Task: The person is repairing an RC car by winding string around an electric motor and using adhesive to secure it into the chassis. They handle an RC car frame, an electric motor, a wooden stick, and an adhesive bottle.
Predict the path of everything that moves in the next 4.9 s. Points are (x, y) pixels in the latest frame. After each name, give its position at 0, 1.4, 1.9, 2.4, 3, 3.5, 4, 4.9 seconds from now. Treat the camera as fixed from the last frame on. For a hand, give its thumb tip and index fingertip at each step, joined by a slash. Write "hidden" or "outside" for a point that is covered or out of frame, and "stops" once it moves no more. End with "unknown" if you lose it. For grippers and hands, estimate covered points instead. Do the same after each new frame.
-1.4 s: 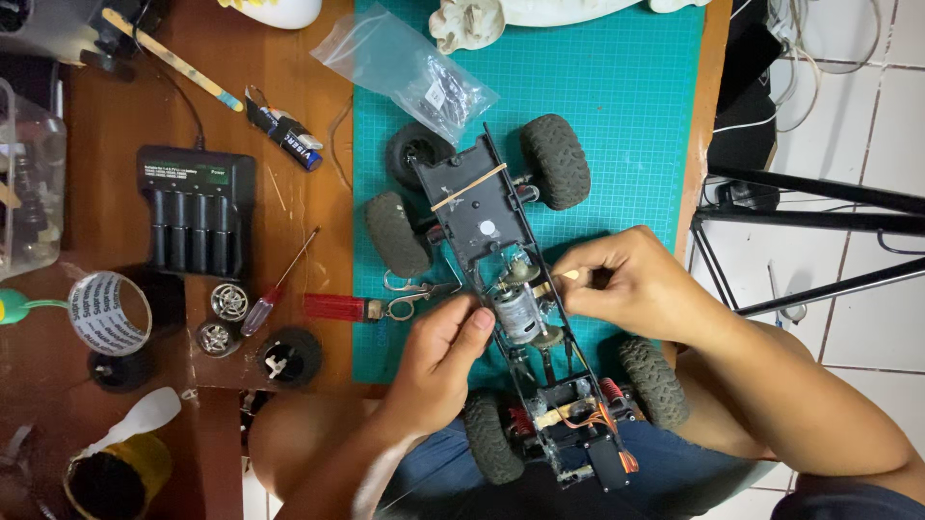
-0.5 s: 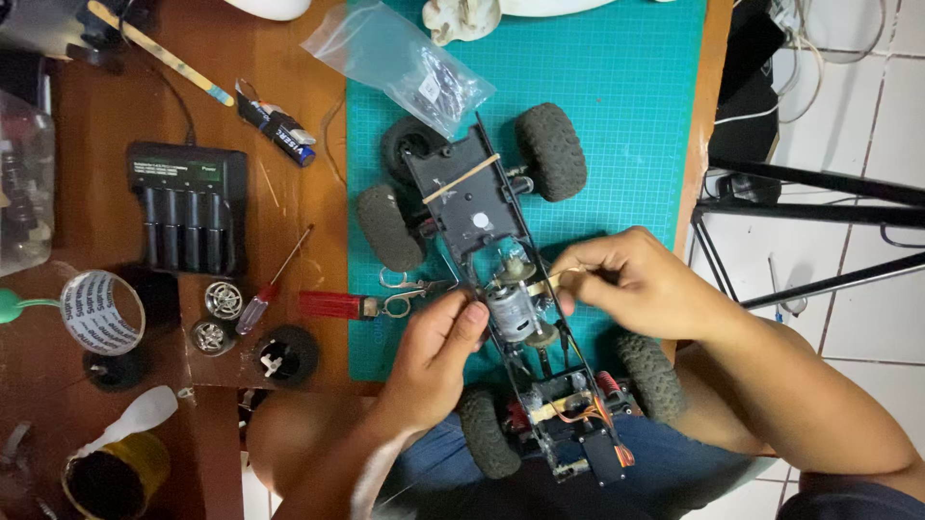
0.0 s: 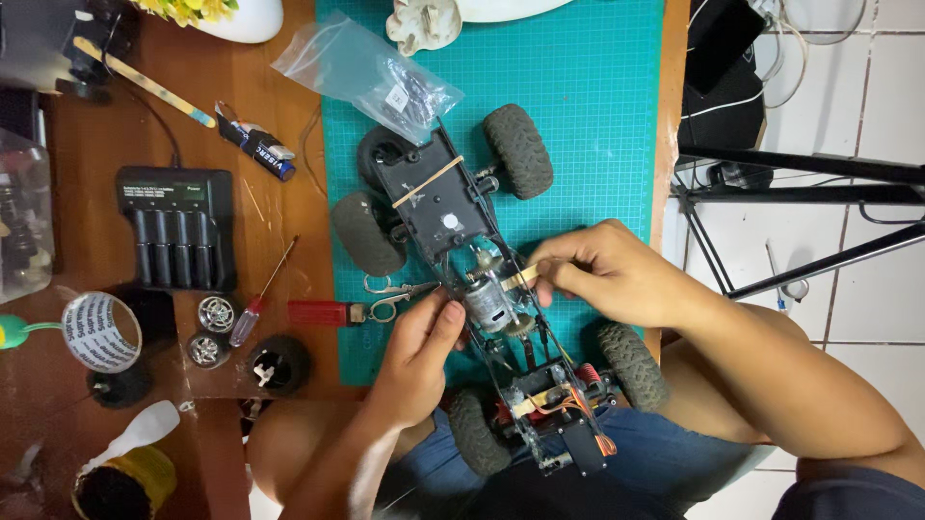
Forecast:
black RC car chassis with wheels: (496, 300) (513, 272) (529, 234) (573, 184) (592, 117) (510, 214) (471, 240) (474, 264)
electric motor with gears on a wooden stick: (488, 303) (502, 266) (514, 241) (549, 197) (554, 141) (494, 222) (457, 241) (475, 274)
left hand: (458, 304)/(481, 306) (484, 314)/(474, 274) (220, 437)/(201, 389) (259, 434)/(258, 425) (298, 392)/(274, 387) (301, 230)/(302, 236) (227, 291)/(233, 286) (457, 315)/(456, 301)
right hand: (551, 272)/(532, 288) (548, 248)/(560, 241) (536, 244)/(563, 227) (586, 205)/(606, 190) (596, 141)/(613, 139) (522, 219)/(548, 230) (506, 231)/(507, 216) (508, 257)/(503, 259)

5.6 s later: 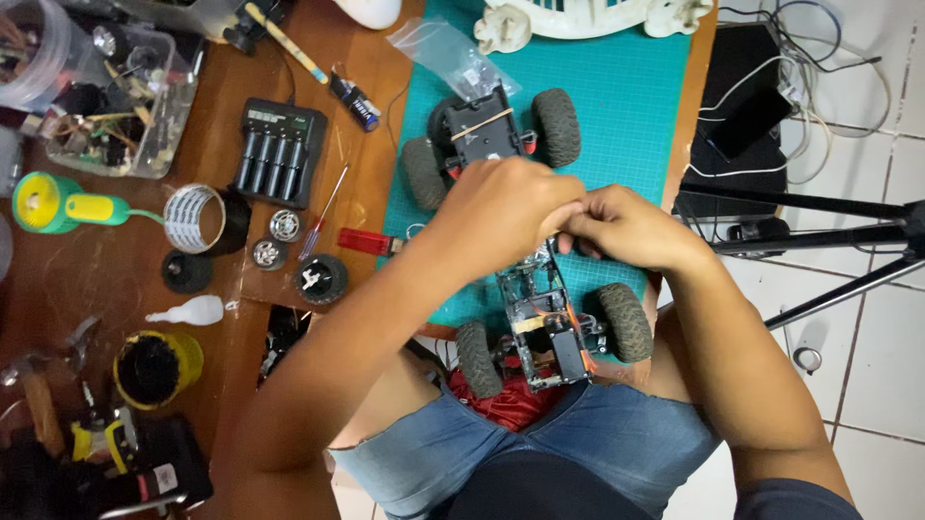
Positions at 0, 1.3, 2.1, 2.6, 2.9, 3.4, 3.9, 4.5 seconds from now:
black RC car chassis with wheels: (517, 253) (541, 232) (563, 219) (574, 212) (570, 200) (689, 285) stops
electric motor with gears on a wooden stick: hidden (518, 245) (475, 243) (398, 287) (394, 318) (415, 409) (444, 393) (485, 356)
left hand: (579, 206)/(574, 202) (470, 259)/(465, 266) (438, 256)/(441, 265) (349, 308)/(359, 304) (341, 334)/(351, 331) (355, 403)/(365, 395) (335, 419)/(342, 405) (487, 414)/(491, 407)
right hand: (562, 224)/(564, 246) (551, 221)/(551, 244) (561, 219)/(548, 217) (569, 213)/(563, 217) (571, 204)/(576, 208) (534, 391)/(511, 357) (490, 407)/(476, 407) (515, 391)/(500, 382)

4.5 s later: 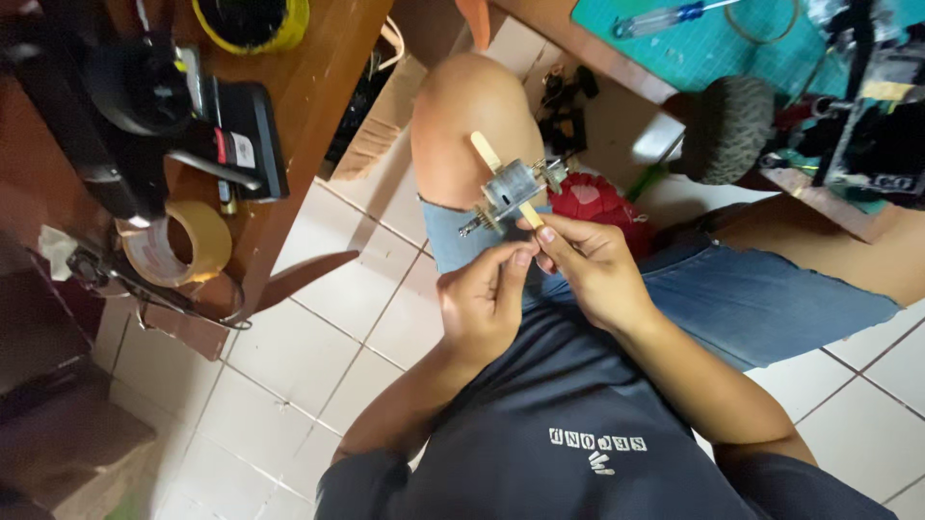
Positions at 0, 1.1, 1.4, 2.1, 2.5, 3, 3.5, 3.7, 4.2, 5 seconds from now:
electric motor with gears on a wooden stick: (510, 188) (522, 204) (513, 205) (531, 206) (505, 287) (508, 255) (510, 229) (510, 233) stops
thin white string: hidden (527, 237) (524, 238) (516, 246) (511, 252) (530, 257) (545, 262) (548, 267) (553, 271) (559, 274)
left hand: (522, 250)/(526, 243) (521, 243)/(520, 244) (519, 245)/(519, 243) (505, 250)/(507, 246) (507, 183)/(503, 195) (554, 236)/(562, 219) (539, 293)/(540, 278) (548, 304)/(548, 287) (551, 308)/(556, 295) (548, 301)/(552, 285)
right hand: (542, 235)/(521, 224) (550, 233)/(542, 230) (554, 243)/(539, 232) (557, 234)/(552, 228) (559, 295)/(554, 279) (547, 255)/(541, 254) (560, 249)/(543, 244) (564, 248)/(545, 246) (551, 259)/(541, 243) (550, 255)/(546, 239)

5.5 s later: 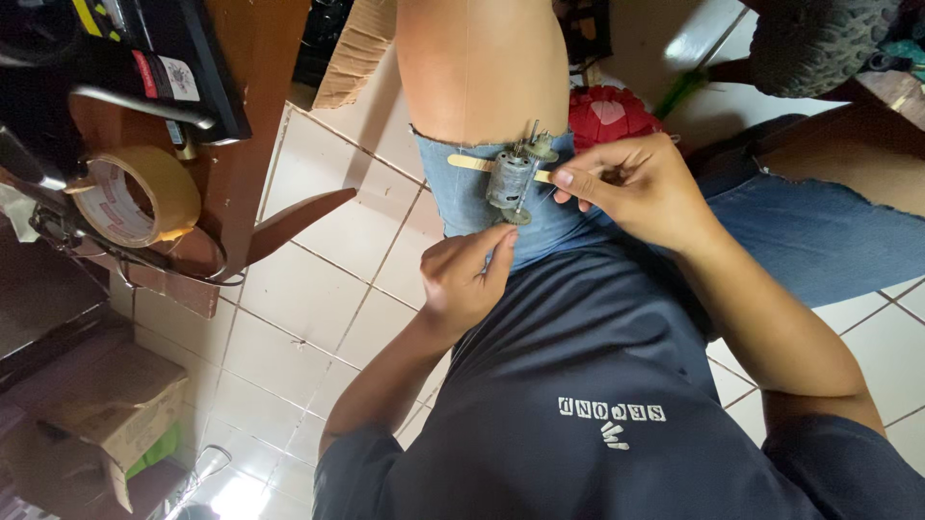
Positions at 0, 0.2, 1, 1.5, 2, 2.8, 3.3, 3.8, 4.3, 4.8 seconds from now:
electric motor with gears on a wooden stick: (510, 179) (510, 180) (538, 192) (534, 224) (532, 219) (531, 211) (532, 167) (524, 195) (511, 256) (510, 265)
left hand: (512, 234)/(511, 224) (507, 241)/(507, 234) (563, 278)/(568, 265) (510, 228)/(527, 212) (566, 217)/(566, 241) (516, 269)/(528, 253) (528, 309)/(525, 306) (520, 280)/(519, 282) (520, 177)/(523, 191) (523, 234)/(536, 227)
right hand: (561, 178)/(556, 181) (564, 176)/(558, 183) (589, 198)/(582, 207) (586, 228)/(581, 242) (580, 227)/(575, 250) (582, 214)/(572, 237) (592, 177)/(588, 212) (595, 192)/(586, 204) (581, 241)/(578, 240) (590, 244)/(578, 258)

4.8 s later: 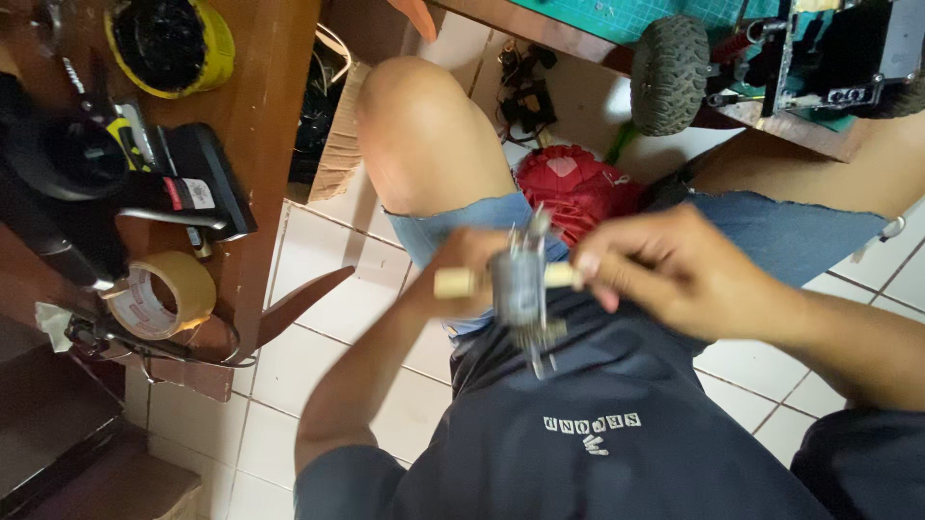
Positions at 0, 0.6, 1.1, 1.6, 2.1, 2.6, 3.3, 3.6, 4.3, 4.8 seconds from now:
electric motor with gears on a wooden stick: (517, 286) (519, 250) (541, 197) (543, 201) (527, 255) (510, 308) (510, 298) (521, 191) (495, 236) (506, 203)
left hand: (528, 261)/(540, 255) (511, 252)/(517, 252) (528, 299)/(532, 296) (551, 319)/(562, 308) (570, 239)/(570, 234) (548, 171)/(549, 190) (558, 172)/(560, 188) (562, 279)/(568, 269) (528, 184)/(525, 185) (568, 137)/(566, 146)
right hand: (588, 266)/(578, 280) (588, 242)/(580, 268) (609, 200)/(603, 225) (613, 192)/(619, 218) (604, 215)/(600, 227) (577, 287)/(584, 301) (574, 276)/(580, 291) (576, 204)/(568, 228) (569, 223)/(572, 254) (551, 213)/(549, 229)

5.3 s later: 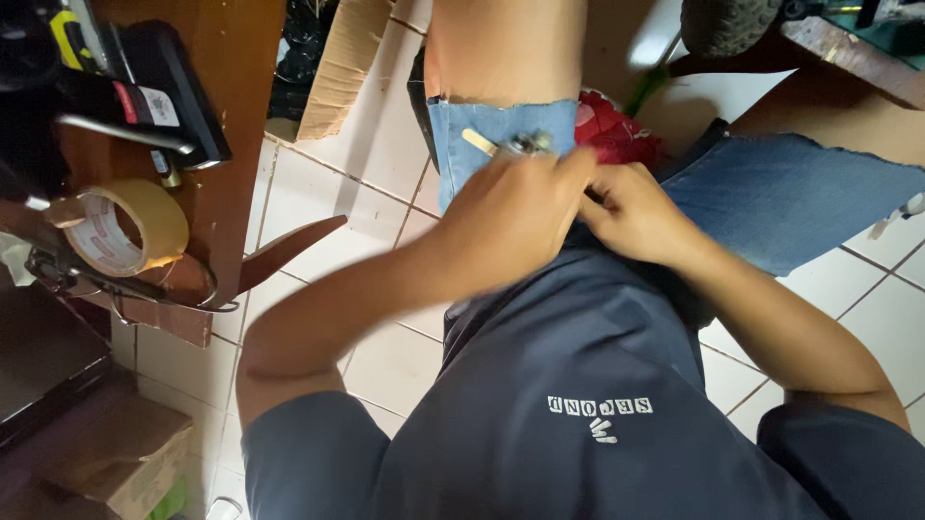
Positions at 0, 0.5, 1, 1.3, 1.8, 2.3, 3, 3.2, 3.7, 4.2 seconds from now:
electric motor with gears on a wooden stick: (523, 147) (528, 165) (532, 140) (493, 222) (524, 170) (525, 160) (523, 172) (518, 209) (534, 156) (526, 160)
left hand: (577, 197)/(575, 181) (524, 213)/(537, 218) (531, 281)/(528, 276) (517, 155)/(527, 165) (511, 262)/(519, 252) (523, 266)/(532, 258) (526, 269)/(535, 264) (520, 231)/(536, 202) (528, 259)/(535, 252) (542, 218)/(536, 220)
right hand: (571, 198)/(569, 199) (571, 207)/(561, 228) (591, 178)/(584, 192) (561, 242)/(556, 245) (584, 198)/(584, 213) (594, 183)/(591, 189) (586, 191)/(584, 199) (592, 223)/(591, 230) (603, 178)/(602, 194) (591, 193)/(585, 195)

